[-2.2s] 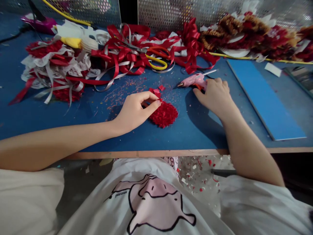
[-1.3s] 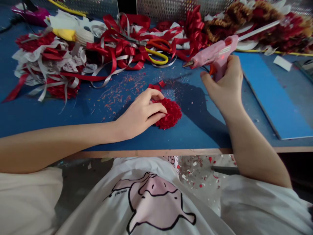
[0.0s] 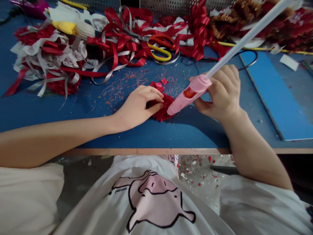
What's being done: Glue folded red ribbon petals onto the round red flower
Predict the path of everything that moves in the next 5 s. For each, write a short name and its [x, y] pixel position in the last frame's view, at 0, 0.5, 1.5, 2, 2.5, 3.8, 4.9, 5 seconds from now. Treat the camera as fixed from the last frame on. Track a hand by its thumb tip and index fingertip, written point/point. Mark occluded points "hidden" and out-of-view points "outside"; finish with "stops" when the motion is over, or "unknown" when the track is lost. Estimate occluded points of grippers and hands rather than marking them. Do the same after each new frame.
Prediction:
pink hot glue gun: [191, 93] [190, 93] [193, 77] [198, 77] stops
left hand: [161, 105]/[163, 106] [160, 105]/[163, 106] [161, 105]/[162, 106] [162, 104]/[163, 106] [163, 105]/[163, 107] [158, 107]/[167, 103] [159, 107]/[165, 96] [160, 110]/[165, 95]
right hand: [188, 96]/[189, 81] [195, 92]/[190, 82] [188, 88]/[198, 84] [199, 87]/[209, 69] [173, 108]/[166, 103] [171, 114]/[168, 116] [177, 118]/[167, 119] [183, 113]/[170, 111]

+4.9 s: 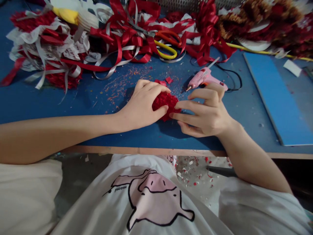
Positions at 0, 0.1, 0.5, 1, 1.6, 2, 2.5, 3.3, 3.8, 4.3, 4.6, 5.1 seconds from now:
round red ribbon flower: [166, 106] [167, 105] [168, 106] [167, 106] [162, 83] [161, 82] [165, 87] [169, 84] [166, 84] [165, 84] [167, 86] [166, 87]
left hand: [163, 106]/[169, 95] [163, 109]/[170, 94] [166, 115]/[173, 93] [164, 116]/[174, 94] [168, 93]/[160, 70] [172, 99]/[159, 71] [168, 103]/[167, 77] [181, 98]/[174, 70] [180, 101]/[170, 70] [180, 105]/[170, 70] [178, 110]/[171, 73] [176, 112]/[172, 73]
right hand: [181, 118]/[171, 119] [188, 113]/[175, 111] [186, 100]/[174, 88] [213, 82]/[209, 68] [216, 73]/[214, 91] [251, 49]/[229, 84] [174, 103]/[172, 104] [178, 100]/[183, 104] [217, 84]/[207, 96] [176, 106]/[174, 104] [179, 108]/[174, 110] [179, 109]/[177, 112]

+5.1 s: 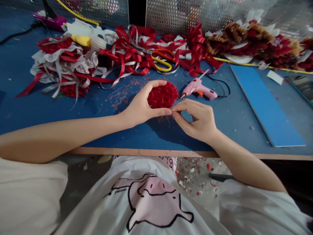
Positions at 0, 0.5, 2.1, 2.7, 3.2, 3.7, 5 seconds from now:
round red ribbon flower: [162, 95] [163, 96] hidden [129, 99] hidden hidden [128, 88]
right hand: [174, 113]/[172, 116] [175, 115]/[174, 116] [162, 78]/[163, 93] [216, 8]/[211, 49] outside/[223, 26] [140, 140]/[135, 95] [142, 146]/[132, 97]

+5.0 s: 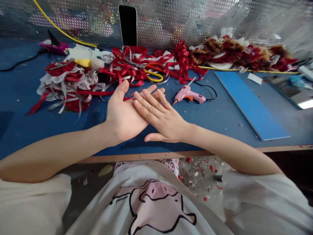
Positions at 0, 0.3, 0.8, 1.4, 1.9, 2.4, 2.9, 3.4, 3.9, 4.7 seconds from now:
round red ribbon flower: [127, 99] [127, 99] [127, 99] [127, 99] [130, 105] [132, 109] [136, 104] [131, 104] stops
pink hot glue gun: [187, 94] [187, 94] [187, 94] [187, 94] [187, 94] [187, 94] [198, 87] [203, 88] stops
scissors with yellow and orange handles: [148, 71] [148, 71] [148, 71] [148, 71] [148, 71] [148, 71] [148, 71] [148, 71] [148, 70] [147, 63]
left hand: [130, 80]/[156, 86] [131, 80]/[154, 84] [141, 90]/[154, 92] [140, 91]/[150, 92] [136, 83]/[145, 80] [140, 121]/[140, 102] [140, 112]/[138, 96] [121, 82]/[119, 79] [111, 81]/[109, 83] [114, 79]/[112, 80]
right hand: [142, 150]/[131, 108] [148, 149]/[135, 123] [181, 128]/[192, 127] [199, 113]/[192, 118] [204, 150]/[195, 150] unknown

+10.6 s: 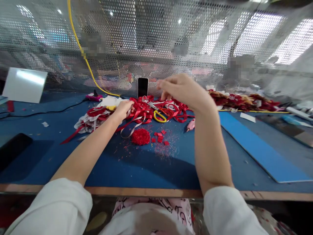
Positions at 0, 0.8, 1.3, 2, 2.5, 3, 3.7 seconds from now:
pale satin ribbon strip: hidden hidden [152, 101] [153, 102] [157, 93] [159, 82] [151, 103]
left hand: [138, 102]/[136, 103] [144, 105]/[143, 107] [143, 103]/[141, 103] [149, 104]/[148, 106] [143, 100]/[143, 100] [134, 93]/[133, 90] unknown

